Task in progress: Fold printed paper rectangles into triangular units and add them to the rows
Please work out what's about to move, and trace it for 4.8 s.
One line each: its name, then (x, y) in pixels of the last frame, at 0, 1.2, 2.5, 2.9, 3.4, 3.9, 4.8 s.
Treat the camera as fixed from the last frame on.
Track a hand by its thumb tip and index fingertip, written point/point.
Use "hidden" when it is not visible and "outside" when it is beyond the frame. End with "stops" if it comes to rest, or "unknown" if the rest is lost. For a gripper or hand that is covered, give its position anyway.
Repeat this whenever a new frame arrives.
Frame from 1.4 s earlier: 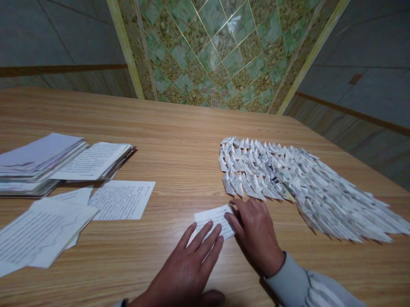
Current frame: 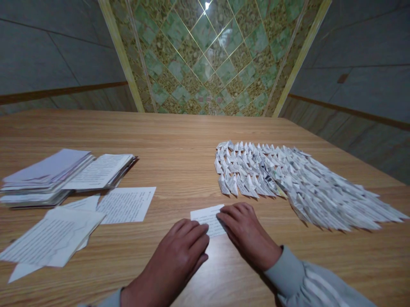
small folded printed paper: (209, 222) (209, 229) (210, 225) (211, 226) (211, 226) (212, 226) (218, 225)
left hand: (205, 248)/(208, 244) (206, 241)/(205, 246) (198, 231)/(204, 209) (201, 230)/(206, 227) (208, 238)/(212, 231) (199, 247)/(208, 236) (206, 230)/(225, 211)
right hand: (224, 227)/(216, 220) (221, 236)/(223, 240) (221, 227)/(219, 213) (222, 228)/(217, 212) (219, 232)/(218, 231) (219, 235)/(219, 229) (233, 212)/(229, 215)

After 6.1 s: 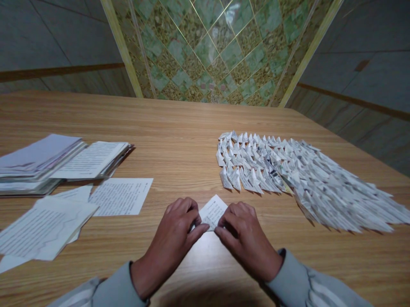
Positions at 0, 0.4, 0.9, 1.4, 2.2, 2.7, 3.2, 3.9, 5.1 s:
small folded printed paper: (212, 215) (212, 215) (212, 215) (213, 212) (218, 211) (214, 219) (216, 227) (215, 230) (216, 226)
left hand: (205, 224)/(198, 229) (205, 222)/(197, 225) (204, 222)/(199, 219) (210, 226)/(210, 230) (204, 219)/(205, 216) (209, 228)/(211, 229) (210, 244)/(217, 242) (206, 249)/(219, 246) (214, 258)/(224, 244)
right hand: (217, 229)/(221, 232) (217, 225)/(222, 230) (218, 227)/(220, 225) (215, 226)/(219, 226) (226, 217)/(229, 225) (220, 229)/(220, 231) (222, 236)/(223, 236) (219, 226)/(223, 226) (233, 217)/(234, 210)

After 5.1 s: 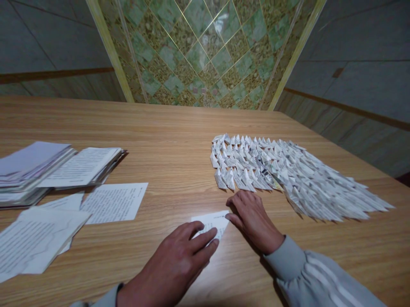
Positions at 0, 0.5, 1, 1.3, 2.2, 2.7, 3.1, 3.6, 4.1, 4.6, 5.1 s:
small folded printed paper: (213, 225) (213, 227) (213, 228) (214, 228) (214, 227) (213, 227) (213, 227) (214, 229) (214, 227) (213, 227) (214, 238)
left hand: (211, 255)/(221, 242) (214, 260)/(224, 246) (212, 260)/(223, 248) (212, 259)/(223, 248) (214, 259)/(224, 249) (213, 258)/(224, 249) (213, 259)/(223, 249) (213, 259)/(223, 249) (213, 257)/(223, 250) (213, 258)/(224, 251) (207, 232)/(210, 229)
right hand: (229, 216)/(229, 210) (222, 226)/(223, 219) (224, 226)/(224, 219) (227, 223)/(226, 222) (228, 225)/(227, 221) (227, 225)/(226, 222) (228, 225)/(226, 222) (227, 225)/(225, 222) (229, 220)/(228, 223) (222, 225)/(221, 221) (216, 228)/(220, 231)

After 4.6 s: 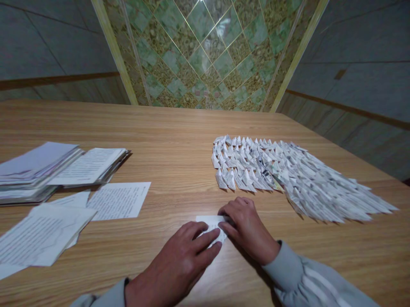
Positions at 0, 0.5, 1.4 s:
small folded printed paper: (213, 226) (215, 236) (216, 237)
left hand: (213, 255)/(224, 249) (207, 231)/(211, 227) (210, 241)/(213, 234)
right hand: (222, 224)/(221, 220) (217, 227)/(221, 229) (216, 224)/(214, 201)

